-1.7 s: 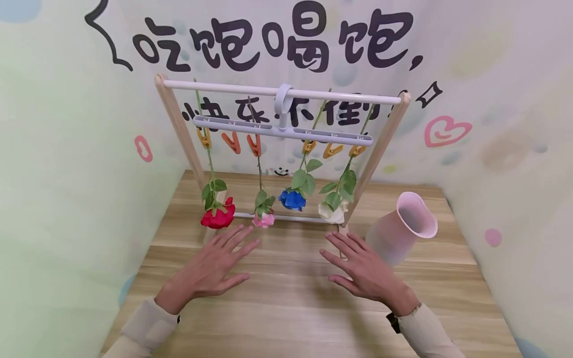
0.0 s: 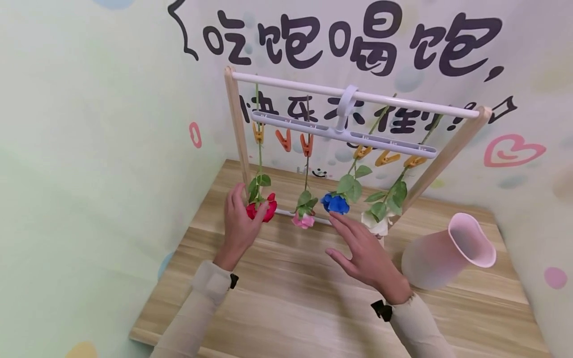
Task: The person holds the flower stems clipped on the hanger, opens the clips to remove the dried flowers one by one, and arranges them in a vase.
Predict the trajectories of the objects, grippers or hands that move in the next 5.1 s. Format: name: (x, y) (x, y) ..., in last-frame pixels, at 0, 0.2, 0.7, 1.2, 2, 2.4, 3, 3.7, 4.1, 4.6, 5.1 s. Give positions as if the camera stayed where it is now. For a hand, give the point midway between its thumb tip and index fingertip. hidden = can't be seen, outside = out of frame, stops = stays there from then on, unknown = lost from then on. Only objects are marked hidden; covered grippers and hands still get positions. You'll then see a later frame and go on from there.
left hand: (255, 193) (255, 186) (256, 183) (259, 181) (259, 182) (258, 182) (258, 184) stops
right hand: (326, 235) (324, 230) (312, 213) (301, 194) (280, 172) (276, 166) (266, 157) (260, 148) (257, 139) (255, 133) (252, 134)

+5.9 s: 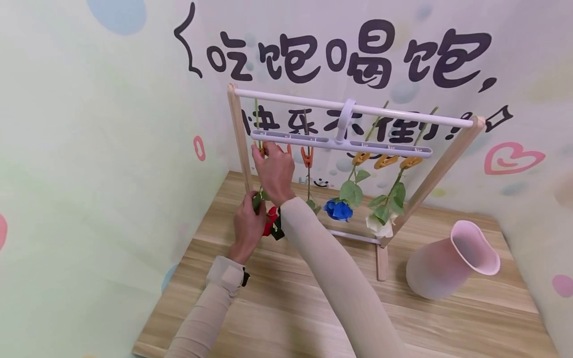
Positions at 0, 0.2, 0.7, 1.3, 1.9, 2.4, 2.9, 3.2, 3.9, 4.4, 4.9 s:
red rose with green stem: (261, 203) (261, 203) (257, 210) (256, 228) (259, 240) (259, 248) (257, 257) (255, 260) (262, 257) (265, 256) (268, 255)
yellow clothes clip: (261, 148) (261, 148) (264, 152) (264, 152) (272, 133) stops
left hand: (261, 198) (260, 198) (253, 209) (252, 226) (254, 239) (255, 248) (252, 257) (252, 258) (255, 258) (259, 256) (263, 255)
right hand: (256, 148) (256, 147) (257, 150) (257, 148) (259, 150) (266, 152) (278, 159) (285, 166) (301, 184) (307, 196) (303, 214)

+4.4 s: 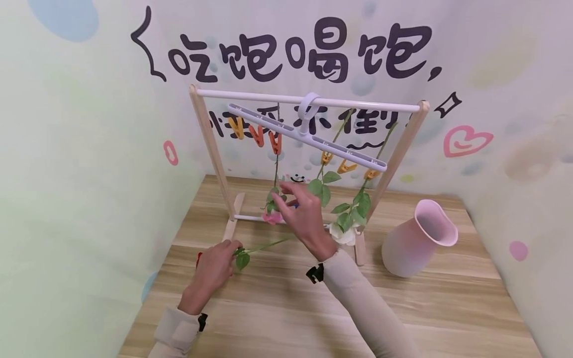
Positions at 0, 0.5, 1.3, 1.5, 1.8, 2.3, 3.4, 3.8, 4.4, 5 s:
red rose with green stem: (243, 254) (245, 252) (250, 248) (252, 247) (255, 245) (259, 244) (271, 241) (275, 233) (283, 213) (295, 199)
left hand: (236, 254) (239, 252) (244, 245) (245, 245) (247, 243) (252, 242) (268, 237) (268, 228) (253, 209) (257, 198)
right hand: (275, 190) (274, 208) (268, 236) (269, 241) (271, 246) (273, 249) (285, 250) (290, 245) (303, 233) (315, 222)

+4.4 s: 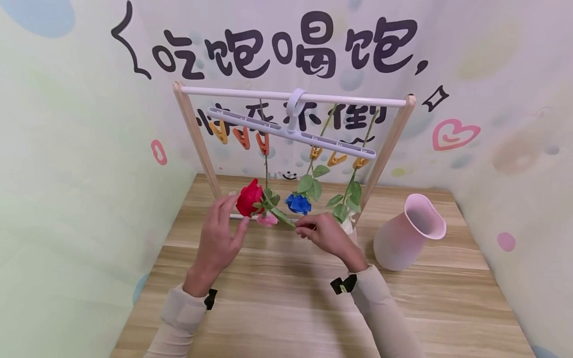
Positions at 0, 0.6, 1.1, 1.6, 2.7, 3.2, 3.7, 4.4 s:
red rose with green stem: (274, 211) (285, 196) (290, 188) (295, 185) (308, 168) (331, 150) (359, 130) (398, 109)
left hand: (243, 207) (247, 196) (257, 194) (263, 191) (268, 187) (270, 191) stops
right hand: (294, 230) (305, 219) (311, 214) (315, 211) (328, 193) (346, 180) (368, 164) (393, 144)

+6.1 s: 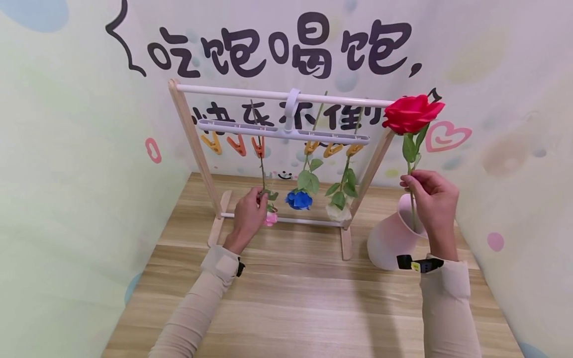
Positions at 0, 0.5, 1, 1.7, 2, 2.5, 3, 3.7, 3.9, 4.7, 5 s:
red rose with green stem: (411, 147) (409, 157) (408, 169) (411, 180) (410, 182) (406, 190) stops
right hand: (405, 174) (403, 184) (402, 195) (404, 208) (403, 209) (405, 208) (412, 193) (382, 162) (355, 161) (287, 159) (268, 160)

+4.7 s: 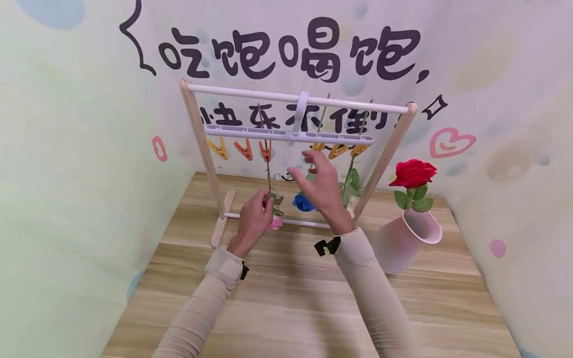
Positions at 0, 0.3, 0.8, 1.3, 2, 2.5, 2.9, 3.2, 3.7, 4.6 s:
pink rose with dark stem: (270, 196) (270, 195) (270, 194) (271, 195) (270, 196) (271, 201) (270, 204) (269, 207) (265, 212) (257, 216)
left hand: (271, 197) (271, 197) (272, 197) (272, 197) (272, 197) (273, 203) (269, 208) (269, 213) (265, 220) (254, 225)
right hand: (295, 161) (276, 161) (263, 155) (261, 148) (265, 147) (265, 148) (261, 149) (263, 151) (267, 162) (269, 183)

